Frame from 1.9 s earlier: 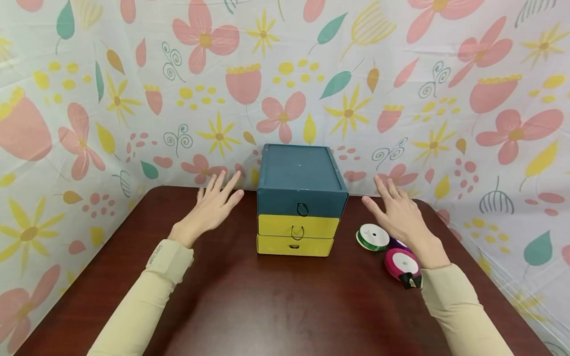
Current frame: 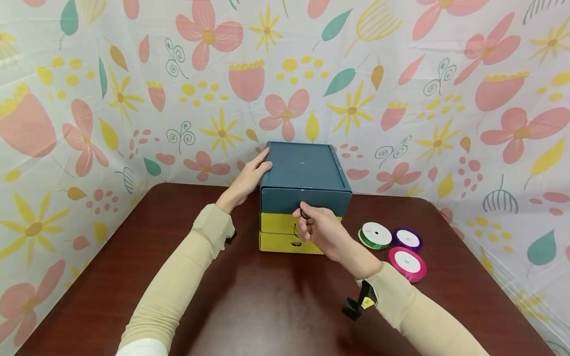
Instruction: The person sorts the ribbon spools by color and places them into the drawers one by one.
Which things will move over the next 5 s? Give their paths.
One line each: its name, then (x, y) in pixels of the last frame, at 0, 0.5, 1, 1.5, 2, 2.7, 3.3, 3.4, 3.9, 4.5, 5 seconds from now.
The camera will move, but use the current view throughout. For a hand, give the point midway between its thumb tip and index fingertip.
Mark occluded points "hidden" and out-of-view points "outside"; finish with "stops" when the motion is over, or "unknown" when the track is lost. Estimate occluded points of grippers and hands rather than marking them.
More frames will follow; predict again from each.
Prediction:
teal drawer with black loop handle: (305, 201) (306, 211) (308, 225) (309, 235) (310, 245) stops
green ribbon spool: (375, 236) (375, 236) (375, 236) (375, 236) (375, 236) (375, 236) (375, 236) (372, 234) (372, 238) (376, 222) (376, 200)
right hand: (306, 210) (307, 222) (309, 237) (310, 251) (311, 265) (396, 203) (373, 228) (373, 231) (370, 235) (375, 217) (374, 198)

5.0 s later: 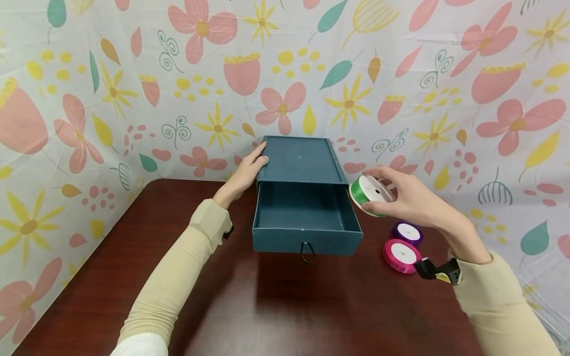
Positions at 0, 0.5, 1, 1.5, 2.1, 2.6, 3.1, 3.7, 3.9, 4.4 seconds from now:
teal drawer with black loop handle: (307, 240) (307, 240) (307, 240) (307, 240) (307, 240) (307, 240) (307, 240) (307, 230) (307, 221) (304, 209)
green ribbon spool: (371, 195) (328, 202) (306, 208) (304, 209) stops
right hand: (371, 192) (329, 199) (310, 205) (306, 209) (318, 199) (316, 292) (307, 257) (309, 245) (309, 236) (308, 221)

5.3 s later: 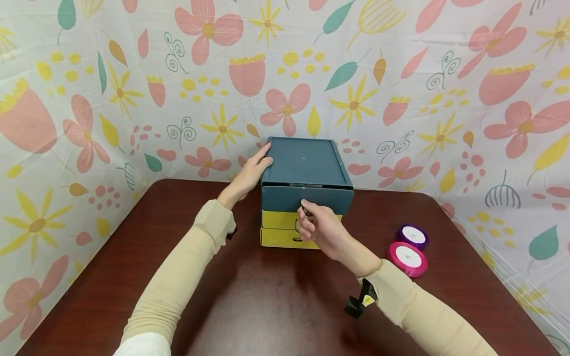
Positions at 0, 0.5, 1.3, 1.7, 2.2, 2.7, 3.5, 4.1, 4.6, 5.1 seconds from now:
yellow drawer with black loop handle: (295, 221) (295, 221) (301, 220) (302, 222) (303, 230) (303, 241) (305, 255) (305, 263) stops
right hand: (311, 210) (308, 207) (299, 225) (300, 228) (300, 238) (302, 251) (303, 267) (301, 276) (305, 301) (371, 248)

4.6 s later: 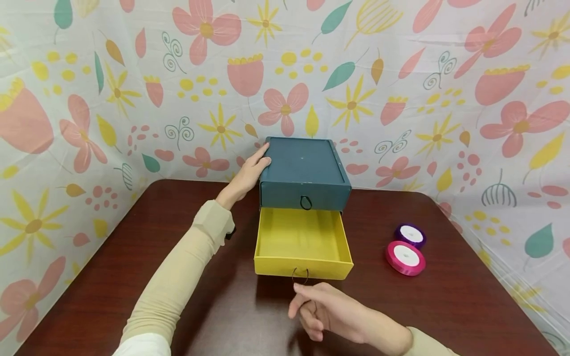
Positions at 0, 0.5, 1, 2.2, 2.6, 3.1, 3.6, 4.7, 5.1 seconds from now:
pink ribbon spool: (405, 257) (405, 257) (405, 257) (403, 256) (398, 255) (388, 247) (380, 238) (350, 226) (327, 227)
right hand: (304, 300) (370, 247) (403, 228) (402, 251) (398, 251) (387, 242) (380, 234) (348, 224) (326, 228)

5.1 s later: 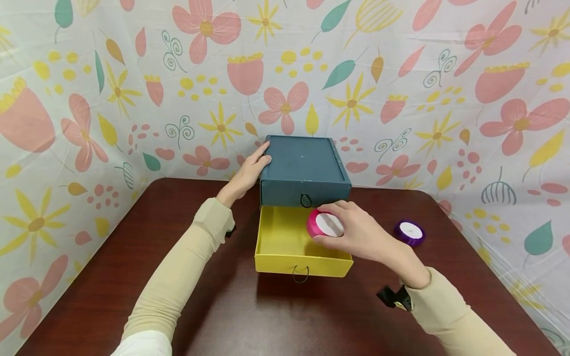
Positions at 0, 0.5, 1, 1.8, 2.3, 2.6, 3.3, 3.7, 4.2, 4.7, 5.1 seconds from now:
yellow drawer with black loop handle: (303, 263) (303, 263) (303, 263) (303, 263) (303, 263) (303, 263) (304, 263) (304, 257) (304, 244) (302, 231) (302, 224)
pink ribbon spool: (327, 225) (310, 229) (303, 230) stops
right hand: (326, 226) (311, 232) (303, 233) (301, 248) (292, 322) (294, 296) (303, 275) (304, 269) (304, 255) (304, 240) (304, 232)

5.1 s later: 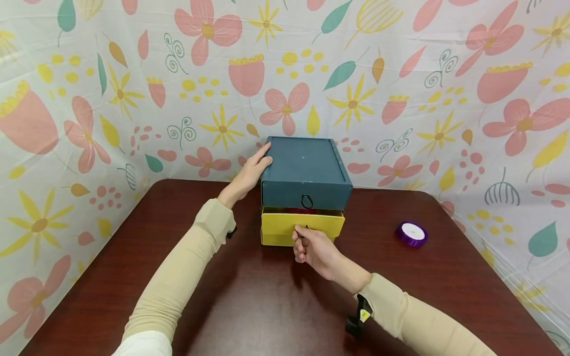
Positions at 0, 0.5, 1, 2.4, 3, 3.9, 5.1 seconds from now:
yellow drawer with black loop handle: (290, 240) (290, 240) (290, 240) (298, 236) (298, 248) (300, 267) (300, 280)

